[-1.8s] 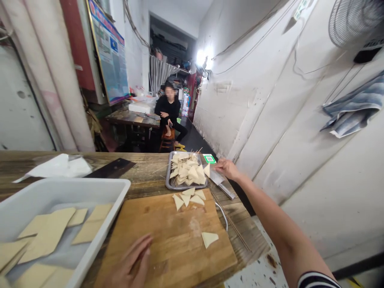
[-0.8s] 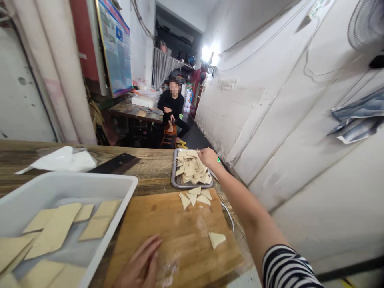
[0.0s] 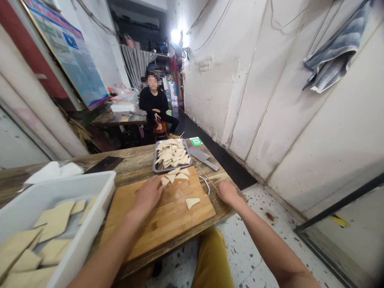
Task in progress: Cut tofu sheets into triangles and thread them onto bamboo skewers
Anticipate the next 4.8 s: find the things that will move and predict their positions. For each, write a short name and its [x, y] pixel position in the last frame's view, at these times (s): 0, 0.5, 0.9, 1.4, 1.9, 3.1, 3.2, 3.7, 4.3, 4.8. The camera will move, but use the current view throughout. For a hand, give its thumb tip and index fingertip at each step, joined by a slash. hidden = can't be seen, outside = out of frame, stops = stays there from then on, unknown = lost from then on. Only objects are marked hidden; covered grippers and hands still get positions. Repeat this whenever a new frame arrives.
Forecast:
bamboo skewer: hidden hidden [212, 181] [176, 203] [163, 220] [160, 220] [160, 220] [155, 224] [153, 222] [156, 206]
tofu triangle: [164, 181] [162, 184] [155, 193] [152, 191] [150, 193] [151, 194] [151, 194] [149, 196] [149, 197] [156, 198]
left hand: [164, 185]/[165, 179] [168, 186]/[165, 182] [156, 194]/[157, 190] [151, 194]/[154, 191] [147, 194]/[150, 191] [149, 196]/[151, 193] [149, 196]/[151, 193] [147, 194]/[148, 193] [147, 195]/[149, 194] [153, 195]/[156, 195]
right hand: [217, 190]/[220, 189] [216, 189]/[218, 187] [221, 186]/[221, 189] [188, 221]/[185, 216] [175, 243]/[170, 236] [171, 242]/[163, 238] [169, 241]/[161, 239] [162, 246]/[155, 244] [158, 244]/[150, 241] [163, 223]/[156, 220]

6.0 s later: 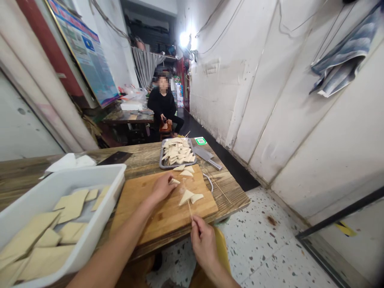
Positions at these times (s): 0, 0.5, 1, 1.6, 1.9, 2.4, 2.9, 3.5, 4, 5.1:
bamboo skewer: [188, 202] [174, 207] [171, 207] [170, 207] [171, 207] [171, 206] [171, 204] [172, 203] [169, 194] [167, 203]
tofu triangle: [186, 196] [172, 203] [169, 203] [168, 204] [168, 203] [168, 202] [168, 199] [169, 196] [166, 189] [166, 202]
tofu triangle: [175, 181] [164, 182] [163, 182] [163, 184] [163, 184] [165, 184] [163, 184] [164, 184] [160, 176] [159, 182]
left hand: [177, 185]/[176, 180] [161, 181]/[164, 180] [161, 182]/[164, 180] [162, 183]/[164, 181] [162, 183]/[165, 180] [164, 184]/[166, 181] [162, 181]/[165, 180] [163, 182]/[167, 181] [168, 181]/[173, 181] [159, 180]/[162, 180]
right hand: [195, 223]/[188, 220] [184, 230]/[176, 230] [181, 228]/[173, 230] [180, 228]/[172, 231] [179, 227]/[173, 229] [180, 224]/[172, 225] [180, 220]/[173, 221] [180, 217]/[173, 217] [176, 210]/[170, 208] [173, 218]/[168, 224]

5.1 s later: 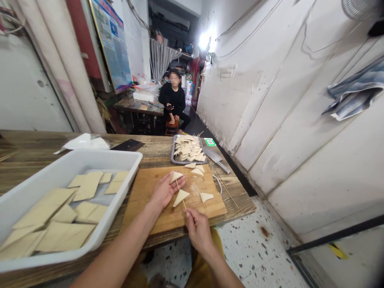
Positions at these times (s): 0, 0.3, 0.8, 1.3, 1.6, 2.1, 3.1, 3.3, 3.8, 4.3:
bamboo skewer: [182, 198] [182, 198] [181, 198] [185, 197] [187, 193] [220, 195] [205, 201] [202, 202] [189, 204] [189, 203]
tofu triangle: [181, 197] [181, 196] [180, 196] [183, 194] [186, 191] [219, 194] [205, 202] [201, 204] [190, 205] [188, 203]
tofu triangle: [176, 176] [177, 176] [176, 175] [182, 178] [184, 181] [217, 184] [202, 190] [198, 192] [186, 193] [185, 192]
tofu triangle: [197, 171] [197, 171] [197, 171] [197, 171] [197, 171] [197, 171] [194, 177] [187, 173] [180, 176] [180, 176]
left hand: [174, 174]/[177, 174] [176, 175]/[177, 175] [175, 174]/[176, 174] [181, 178]/[181, 177] [183, 179]/[187, 179] [197, 170]/[200, 173] [194, 179]/[195, 178] [188, 177]/[187, 173] [178, 175]/[180, 174] [178, 175]/[180, 175]
right hand: [187, 214]/[181, 219] [187, 213]/[181, 217] [187, 213]/[181, 218] [189, 211]/[181, 214] [191, 208]/[184, 208] [223, 213]/[217, 209] unknown

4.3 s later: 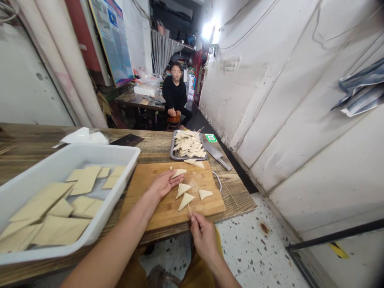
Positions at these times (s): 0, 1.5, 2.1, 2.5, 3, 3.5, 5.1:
bamboo skewer: [187, 200] [190, 197] [190, 193] [191, 190] [189, 191] [190, 189] [192, 132]
tofu triangle: [186, 200] [189, 197] [189, 192] [190, 190] [187, 190] [189, 189] hidden
tofu triangle: [182, 189] [185, 186] [185, 182] [187, 179] [186, 180] [188, 179] hidden
left hand: [177, 171]/[179, 171] [180, 174]/[182, 172] [177, 169]/[183, 170] [185, 176]/[188, 175] [185, 178]/[189, 177] [186, 174]/[192, 178] [180, 176]/[179, 168]
right hand: [193, 217]/[186, 220] [197, 210]/[190, 212] [196, 208]/[189, 208] [196, 206]/[189, 209] [194, 206]/[187, 212] [195, 206]/[187, 210] [191, 137]/[194, 135]

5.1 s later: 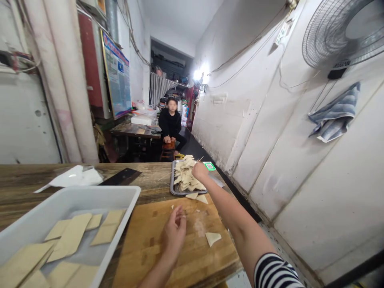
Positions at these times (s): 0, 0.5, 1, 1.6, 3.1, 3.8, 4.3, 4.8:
bamboo skewer: hidden hidden hidden [234, 228] [198, 245] [198, 242] stops
tofu triangle: [192, 195] [192, 195] [192, 195] [190, 192] [182, 213] [186, 215] stops
left hand: [184, 215]/[182, 206] [185, 218]/[184, 208] [192, 215]/[191, 204] [192, 194]/[193, 192] [182, 211]/[184, 210] [185, 213]/[187, 211] stops
right hand: [192, 169]/[195, 166] [193, 168]/[195, 166] [231, 210]/[232, 207] [239, 219]/[239, 220] [205, 268]/[198, 256] [206, 264]/[197, 253] [203, 262]/[194, 251] [203, 258]/[195, 248]

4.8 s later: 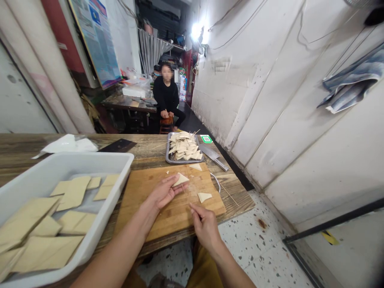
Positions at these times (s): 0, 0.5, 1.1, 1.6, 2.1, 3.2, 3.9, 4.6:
bamboo skewer: [188, 198] [187, 193] [225, 198] [225, 202] [205, 207] [193, 208] [191, 207] [190, 206]
tofu triangle: [181, 179] [184, 181] [227, 190] [227, 199] [208, 204] [193, 204] [190, 202] [190, 202]
tofu triangle: [204, 197] [204, 197] [204, 197] [202, 195] [184, 183] [181, 181] stops
left hand: [179, 178]/[182, 176] [182, 179]/[184, 179] [197, 191]/[197, 186] [202, 198]/[203, 194] [189, 187]/[186, 175] [178, 181]/[180, 177] stops
right hand: [193, 210]/[186, 204] [190, 200]/[183, 196] [230, 209]/[224, 207] [231, 218]/[224, 217] [215, 225]/[207, 223] [201, 222]/[194, 221] [199, 220]/[191, 219] [198, 219]/[190, 221]

